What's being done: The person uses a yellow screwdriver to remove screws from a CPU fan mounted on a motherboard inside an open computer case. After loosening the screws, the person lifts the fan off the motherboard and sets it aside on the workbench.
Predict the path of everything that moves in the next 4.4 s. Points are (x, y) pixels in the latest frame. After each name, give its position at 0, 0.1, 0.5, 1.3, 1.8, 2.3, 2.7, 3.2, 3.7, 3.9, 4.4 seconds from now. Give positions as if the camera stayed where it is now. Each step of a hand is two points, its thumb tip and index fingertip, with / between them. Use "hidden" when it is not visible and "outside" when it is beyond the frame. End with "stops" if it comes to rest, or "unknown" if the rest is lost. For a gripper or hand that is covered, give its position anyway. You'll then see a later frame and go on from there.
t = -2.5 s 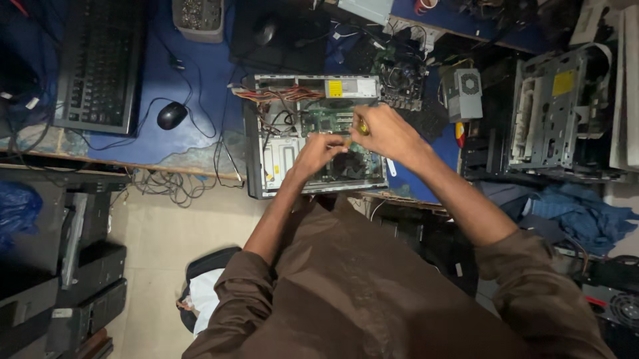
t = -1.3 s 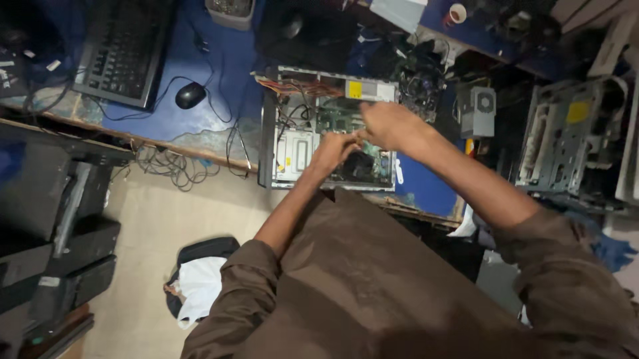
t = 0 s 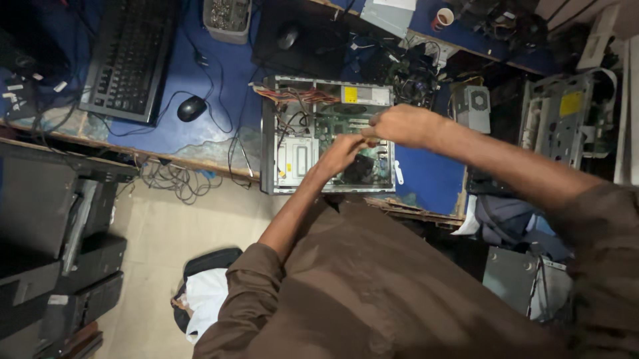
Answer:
right hand: (382, 136)/(368, 134) (382, 135)/(366, 131) (383, 136)/(383, 135) (377, 141)/(360, 137) (381, 136)/(369, 135) (379, 137)/(374, 132) (368, 125)/(383, 126) (374, 139)/(382, 111) (387, 136)/(364, 136) (371, 125)/(392, 133) (370, 137)/(366, 117)

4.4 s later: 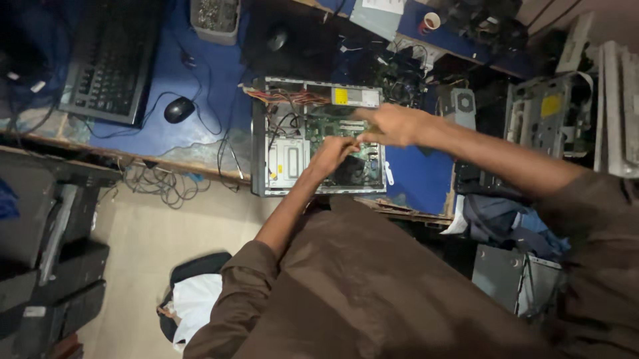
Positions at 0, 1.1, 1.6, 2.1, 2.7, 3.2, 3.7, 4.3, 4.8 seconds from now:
yellow screwdriver: (363, 137) (363, 138) (361, 143) (362, 146) (364, 143) (365, 138) (365, 141) (380, 167) (382, 168)
left hand: (356, 148)/(358, 145) (353, 150)/(358, 146) (353, 151)/(356, 147) (355, 154)/(356, 149) (356, 153)/(355, 148) (355, 154)/(353, 150) (359, 153)/(360, 146) (362, 178)/(363, 170) (363, 178)/(364, 169)
right hand: (362, 137)/(358, 118) (374, 137)/(367, 128) (384, 141)/(365, 135) (375, 145)/(375, 137) (376, 136)/(378, 131) (368, 133)/(378, 128) (376, 142)/(370, 130) (384, 170)/(387, 160) (388, 171)/(389, 159)

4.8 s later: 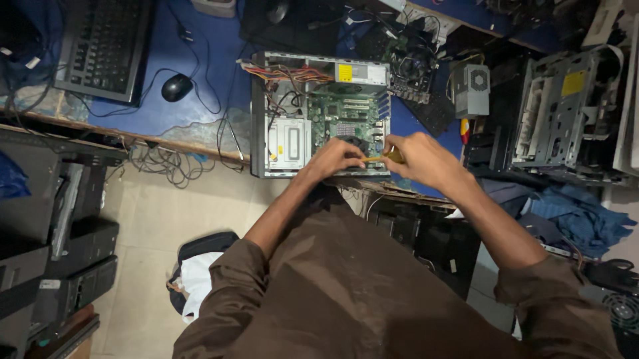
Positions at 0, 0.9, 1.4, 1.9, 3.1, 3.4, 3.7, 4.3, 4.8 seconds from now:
yellow screwdriver: (382, 158) (362, 154) (361, 151) (362, 154) stops
right hand: (387, 162)/(389, 149) (359, 151)/(371, 147) (380, 154)/(360, 147) (364, 154)/(374, 146) (367, 163)/(366, 152) (382, 156)/(363, 152) (366, 156)/(381, 149) (369, 151)/(381, 153) (362, 174)/(366, 150)

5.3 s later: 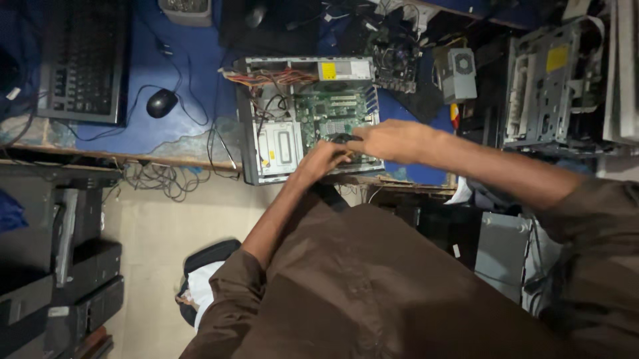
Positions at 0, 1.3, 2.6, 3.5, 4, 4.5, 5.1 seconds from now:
right hand: (378, 152)/(352, 145) (385, 164)/(363, 143) (369, 166)/(368, 140) (378, 172)/(359, 162) (374, 168)/(360, 155) (366, 165)/(361, 140) (364, 151)/(362, 140)

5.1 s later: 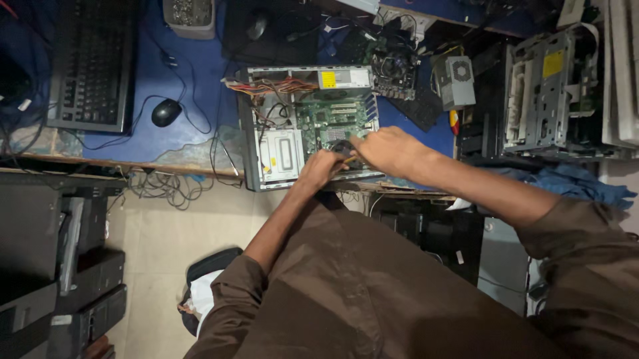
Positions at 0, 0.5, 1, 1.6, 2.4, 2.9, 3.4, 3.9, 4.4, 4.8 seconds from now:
yellow screwdriver: (351, 158) (352, 157) (388, 121) (407, 104) (400, 107) (394, 112) (376, 121) (382, 113) (382, 121) (385, 121)
left hand: (345, 164)/(344, 162) (344, 164)/(345, 160) (371, 144)/(370, 137) (384, 126)/(386, 121) (377, 130)/(380, 124) (375, 134)/(374, 130) (377, 133)/(371, 127) (377, 125)/(380, 117) (375, 132)/(378, 124) (375, 132)/(375, 126)
right hand: (363, 156)/(361, 145) (363, 155)/(362, 147) (391, 124)/(398, 110) (422, 91)/(427, 87) (415, 90)/(416, 87) (409, 97)/(410, 93) (390, 109)/(399, 103) (389, 106)/(397, 96) (408, 126)/(400, 121) (385, 105)/(398, 104)

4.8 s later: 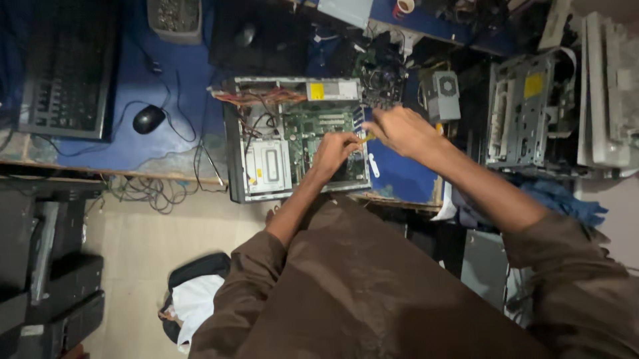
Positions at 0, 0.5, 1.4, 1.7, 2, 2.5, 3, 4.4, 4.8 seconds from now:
right hand: (364, 124)/(378, 123) (379, 139)/(369, 129) (358, 123)/(365, 114) (370, 124)/(368, 120) (367, 133)/(365, 118) (379, 137)/(367, 128) (371, 127)/(382, 119) (379, 135)/(400, 138) (368, 137)/(378, 132)

